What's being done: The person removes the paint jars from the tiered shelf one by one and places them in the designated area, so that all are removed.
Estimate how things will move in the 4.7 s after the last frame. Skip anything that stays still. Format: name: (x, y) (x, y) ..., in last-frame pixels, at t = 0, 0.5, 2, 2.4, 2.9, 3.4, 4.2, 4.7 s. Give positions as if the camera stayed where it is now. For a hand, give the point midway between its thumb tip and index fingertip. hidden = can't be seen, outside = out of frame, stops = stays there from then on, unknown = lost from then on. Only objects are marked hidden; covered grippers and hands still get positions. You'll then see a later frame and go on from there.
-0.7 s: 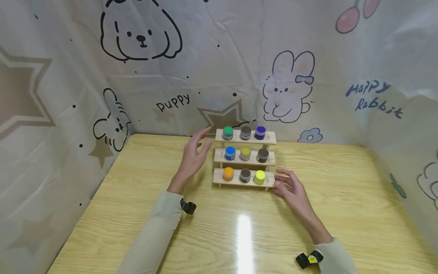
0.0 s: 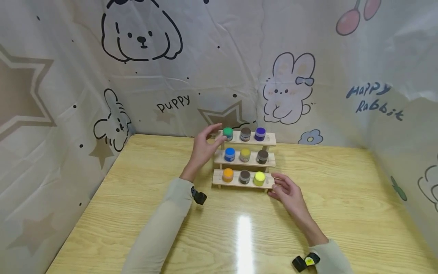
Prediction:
green-lidded paint jar: (228, 133) (228, 133) (203, 147) (199, 153) (200, 160) stops
left hand: (224, 131) (228, 131) (203, 146) (200, 152) (201, 158) (201, 159) (206, 147) (228, 137)

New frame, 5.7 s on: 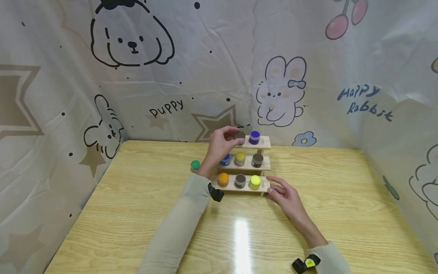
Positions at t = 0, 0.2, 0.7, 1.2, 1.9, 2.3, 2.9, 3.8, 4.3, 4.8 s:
brown-lidded paint jar: (240, 137) (239, 137) (233, 138) (219, 145) (193, 154) (183, 158) (181, 164) stops
left hand: (241, 135) (240, 135) (233, 136) (219, 143) (194, 152) (184, 156) (183, 162) (181, 161) (186, 152) (208, 145)

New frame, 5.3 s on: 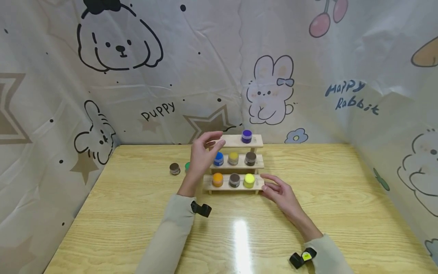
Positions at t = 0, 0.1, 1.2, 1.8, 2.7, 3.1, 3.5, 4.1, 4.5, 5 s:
purple-lidded paint jar: (246, 136) (246, 136) (247, 135) (243, 135) (213, 144) (199, 152) (185, 154) (168, 157) (160, 162) (159, 167)
left hand: (223, 137) (226, 136) (247, 132) (243, 133) (214, 143) (200, 150) (188, 152) (169, 156) (162, 160) (161, 164)

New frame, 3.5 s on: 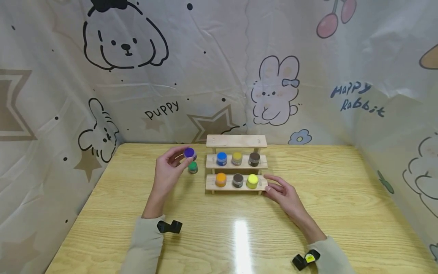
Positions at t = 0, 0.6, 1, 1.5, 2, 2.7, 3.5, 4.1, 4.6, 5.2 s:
purple-lidded paint jar: (190, 154) (171, 156) (164, 161) (162, 166) stops
left hand: (191, 152) (173, 155) (166, 159) (164, 163) (164, 165) (162, 159) (191, 154) (209, 157) (218, 157) (221, 156)

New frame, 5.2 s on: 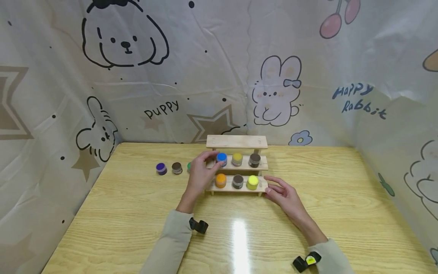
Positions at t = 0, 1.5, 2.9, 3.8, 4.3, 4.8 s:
blue-lidded paint jar: (222, 158) (193, 176) (191, 181) stops
left hand: (221, 157) (194, 174) (190, 177) (204, 168) (221, 161) (233, 157)

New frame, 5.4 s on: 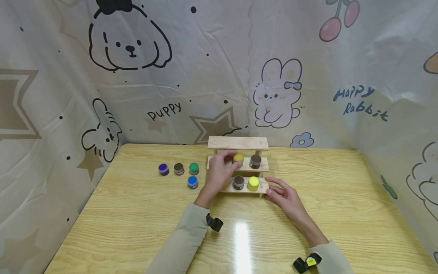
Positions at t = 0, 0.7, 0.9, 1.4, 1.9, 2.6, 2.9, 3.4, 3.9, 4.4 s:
mustard-yellow paint jar: (238, 159) (233, 162) (229, 166) (213, 171) (195, 175) (180, 178) (177, 181) (177, 182) stops
left hand: (238, 157) (233, 160) (230, 164) (214, 169) (196, 173) (181, 176) (179, 179) (179, 180) (177, 174) (188, 169)

